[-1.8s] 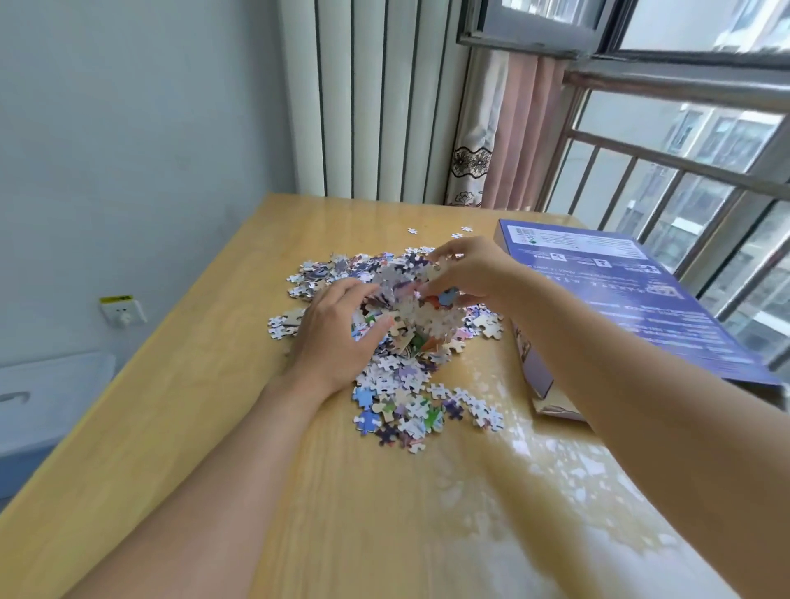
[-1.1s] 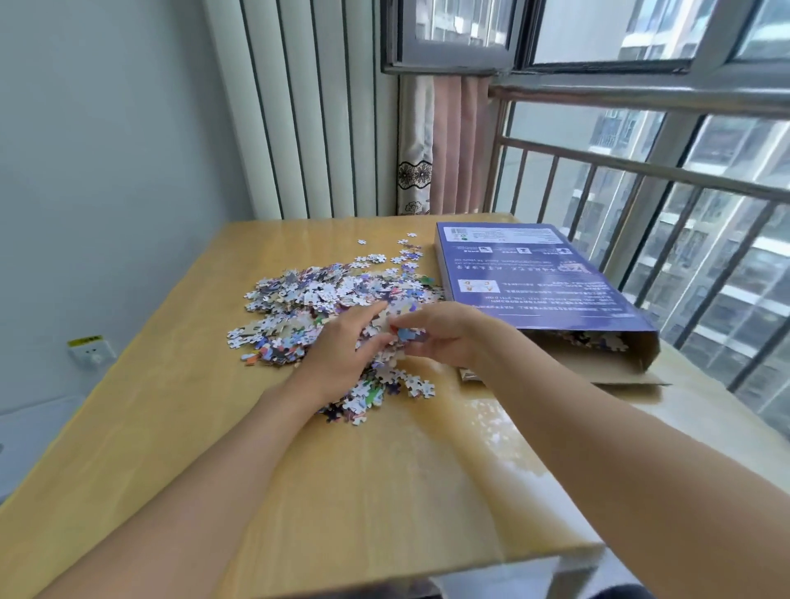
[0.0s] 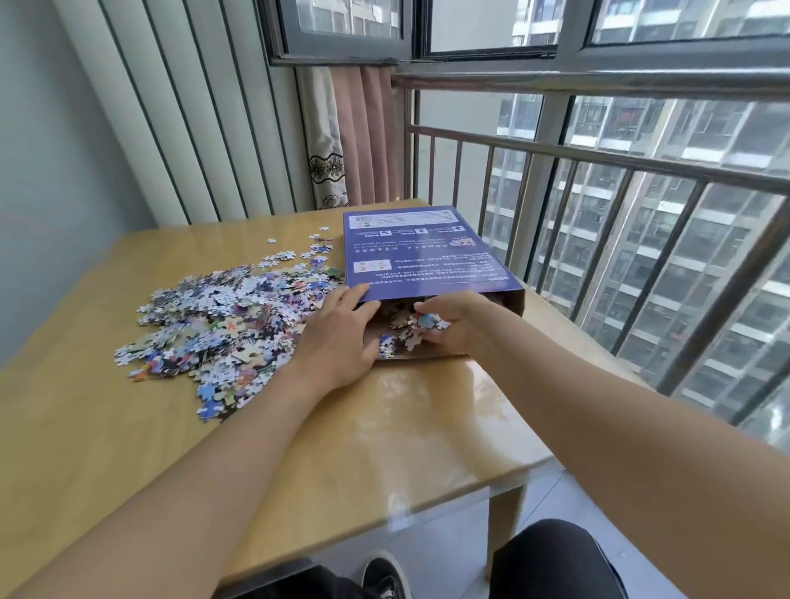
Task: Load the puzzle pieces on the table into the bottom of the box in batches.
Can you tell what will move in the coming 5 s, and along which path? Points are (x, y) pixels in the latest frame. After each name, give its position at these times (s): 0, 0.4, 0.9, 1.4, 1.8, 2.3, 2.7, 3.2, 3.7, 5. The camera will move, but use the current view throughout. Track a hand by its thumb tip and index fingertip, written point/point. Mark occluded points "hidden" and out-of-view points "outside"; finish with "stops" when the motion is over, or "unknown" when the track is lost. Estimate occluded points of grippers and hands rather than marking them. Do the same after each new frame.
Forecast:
handful of puzzle pieces: (415, 329) (418, 338) (424, 342) (410, 339) (423, 318) (428, 313) (429, 317) (429, 317) hidden hidden
left hand: (378, 335)/(375, 298) (388, 342)/(383, 303) (401, 348)/(388, 306) (397, 348)/(388, 305) (384, 345)/(386, 307) (374, 342)/(383, 308) (375, 345)/(383, 307) (379, 348)/(384, 305) (381, 349)/(385, 305) (217, 266)/(210, 263)
right hand: (412, 312)/(420, 305) (435, 330)/(453, 311) (460, 340)/(448, 309) (415, 347)/(422, 331) (406, 367)/(395, 347) (416, 344)/(411, 324) (409, 371)/(405, 351) (409, 369)/(407, 364) (408, 337)/(421, 331) (282, 239)/(298, 232)

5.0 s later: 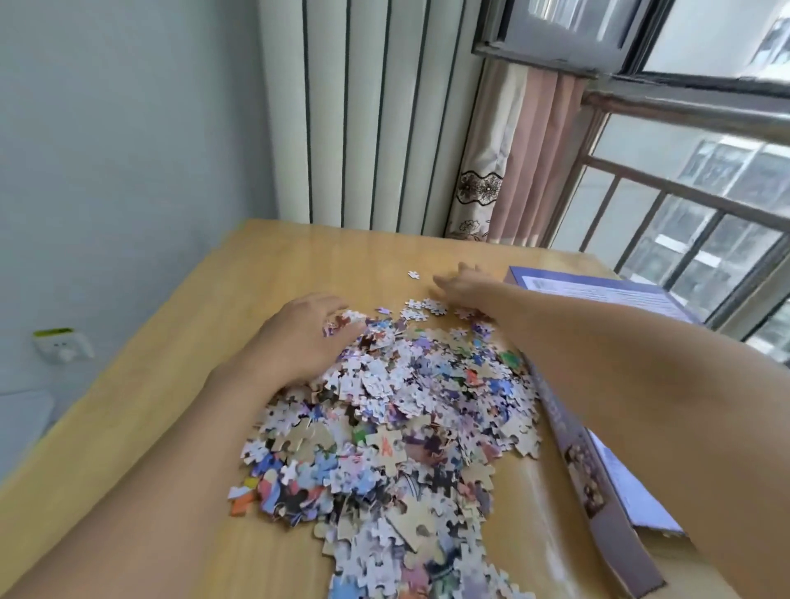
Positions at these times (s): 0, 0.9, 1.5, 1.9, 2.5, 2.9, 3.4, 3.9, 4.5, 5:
handful of puzzle pieces: hidden hidden hidden hidden (462, 475) (464, 488) (465, 508) (532, 479) (628, 554) outside
left hand: (367, 320)/(350, 301) (357, 310)/(360, 304) (359, 351)/(340, 317) (388, 444)/(356, 367) (421, 483)/(420, 403) (425, 491)/(428, 411) (455, 537)/(437, 496) (496, 511)/(479, 470) (539, 489)/(539, 485) outside
right hand: (434, 281)/(449, 271) (434, 286)/(460, 285) (449, 352)/(484, 345) (426, 412)/(458, 426) (425, 464)/(454, 441) (434, 489)/(466, 472) (448, 505)/(462, 482) (526, 506)/(539, 451) (648, 578)/(637, 548) outside

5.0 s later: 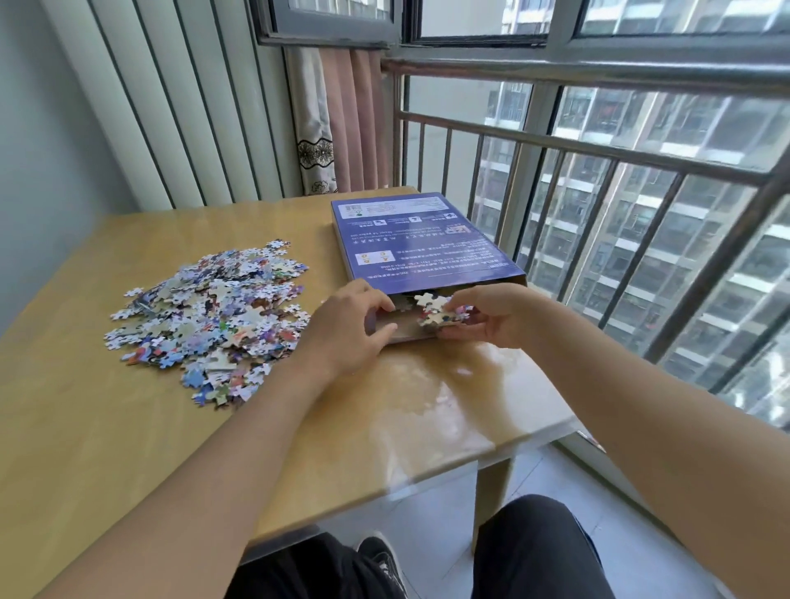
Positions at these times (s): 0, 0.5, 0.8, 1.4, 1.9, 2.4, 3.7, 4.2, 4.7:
handful of puzzle pieces: (442, 311) (430, 309) (428, 307) (421, 297) hidden hidden hidden hidden hidden
handful of puzzle pieces: hidden hidden hidden hidden hidden hidden (263, 322) (290, 316) (407, 320)
left hand: (396, 326)/(394, 312) (397, 339)/(396, 337) (401, 337)/(396, 343) (394, 333)/(386, 345) (389, 327)/(387, 334) (344, 308)/(340, 308) (254, 336)/(254, 310) (274, 313)/(265, 259) (341, 294)/(351, 284)
right hand: (441, 316)/(448, 305) (457, 328)/(450, 306) (432, 331)/(439, 339) (396, 330)/(402, 336) (450, 314)/(482, 318) (383, 298)/(373, 297) (271, 339)/(283, 328) (272, 306)/(268, 308) (406, 321)/(411, 308)

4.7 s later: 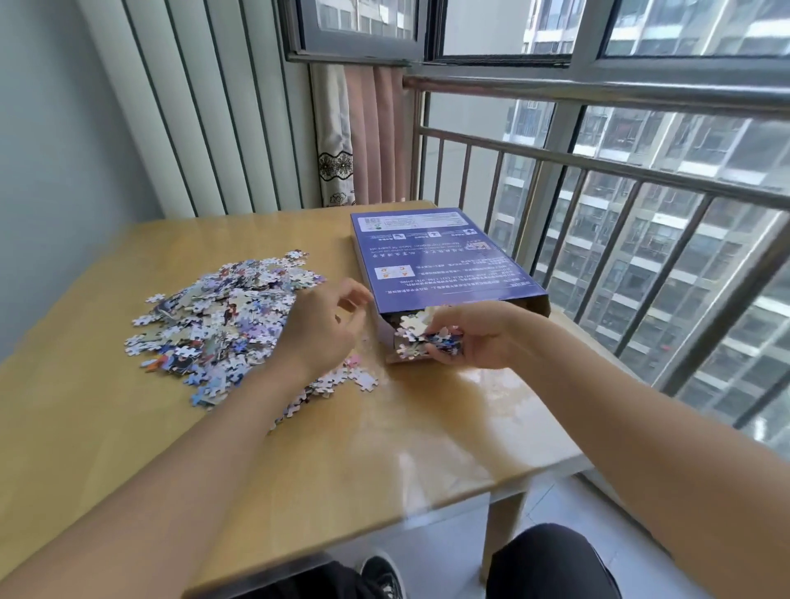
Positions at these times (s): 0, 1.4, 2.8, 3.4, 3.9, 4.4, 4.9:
left hand: (361, 308)/(371, 299) (421, 354)/(409, 363) (402, 357)/(397, 328) (401, 361)/(396, 327) (382, 351)/(385, 339) (247, 359)/(215, 339) (261, 387)/(246, 344)
right hand: (425, 338)/(431, 325) (436, 337)/(436, 330) (419, 356)/(434, 321) (402, 342)/(401, 326) (384, 358)/(408, 372) (255, 402)/(300, 381) (259, 417)/(291, 343)

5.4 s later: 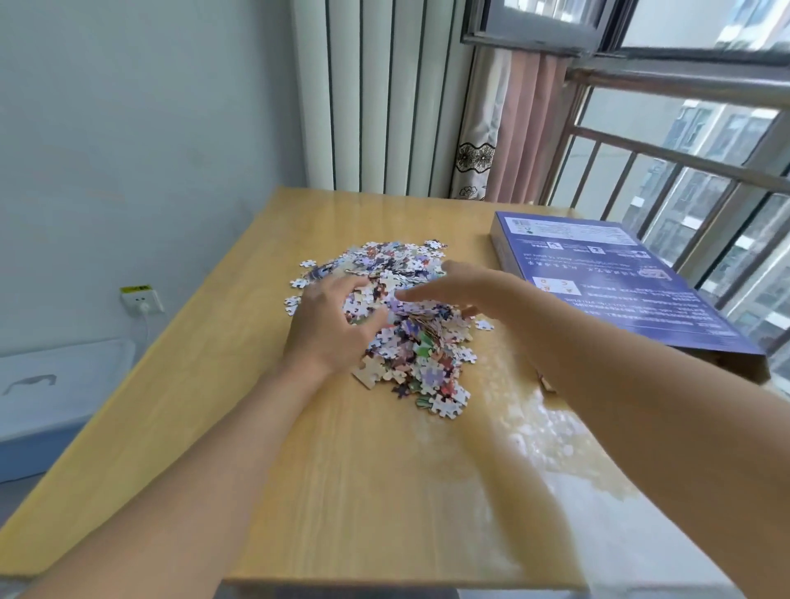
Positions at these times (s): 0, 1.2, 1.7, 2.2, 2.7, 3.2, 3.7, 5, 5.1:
handful of puzzle pieces: (413, 315) (481, 329) (645, 377) (608, 358) (622, 368) (616, 352) hidden hidden hidden
left hand: (389, 308)/(370, 281) (422, 331)/(427, 305) (578, 347)/(571, 302) (570, 318)/(561, 314) (574, 325)/(564, 321) (571, 324)/(562, 319) (571, 328)/(563, 323) (364, 305)/(334, 279) (358, 296)/(330, 272)
right hand: (392, 294)/(436, 278) (476, 326)/(489, 324) (639, 378)/(631, 366) (630, 359)/(635, 343) (651, 399)/(628, 371) (591, 385)/(584, 386) (652, 402)/(656, 425) (408, 295)/(435, 252) (388, 276)/(429, 242)

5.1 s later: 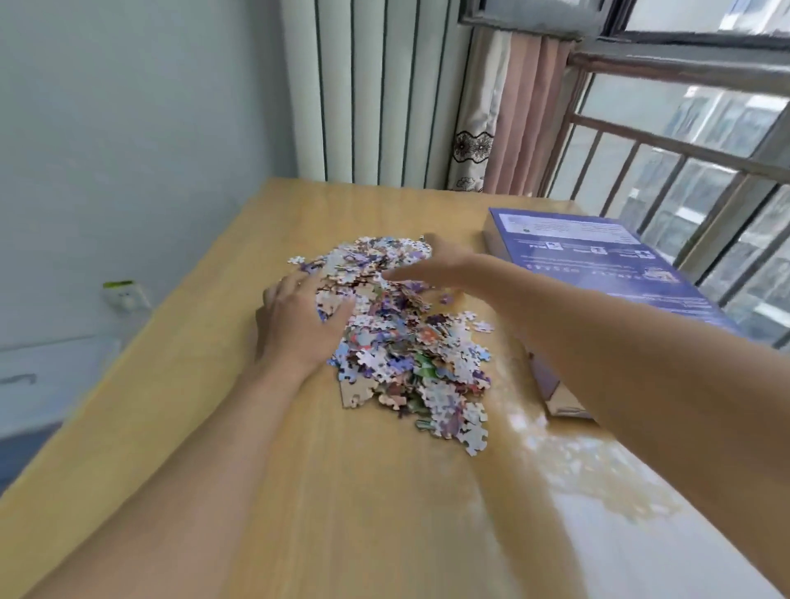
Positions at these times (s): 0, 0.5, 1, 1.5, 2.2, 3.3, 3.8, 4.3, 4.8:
handful of puzzle pieces: hidden (383, 283) (398, 284) (425, 261) (612, 363) (642, 370) (635, 361) hidden hidden
blue cardboard puzzle box: (592, 274) (592, 274) (592, 274) (592, 274) (592, 274) (617, 284) (626, 286) (641, 292) (653, 295)
left hand: (350, 296)/(320, 270) (360, 292)/(343, 259) (374, 309)/(378, 279) (371, 298)/(370, 286) (567, 369)/(556, 323) (571, 337)/(574, 337) (565, 331)/(571, 333) (561, 342)/(571, 343) (552, 336)/(564, 341)
right hand: (382, 274)/(426, 237) (353, 273)/(381, 260) (366, 271)/(396, 269) (416, 269)/(433, 246) (613, 380)/(600, 355) (619, 427)/(601, 401) (635, 403)/(634, 399) (548, 407)/(535, 404) (643, 416)/(653, 418)

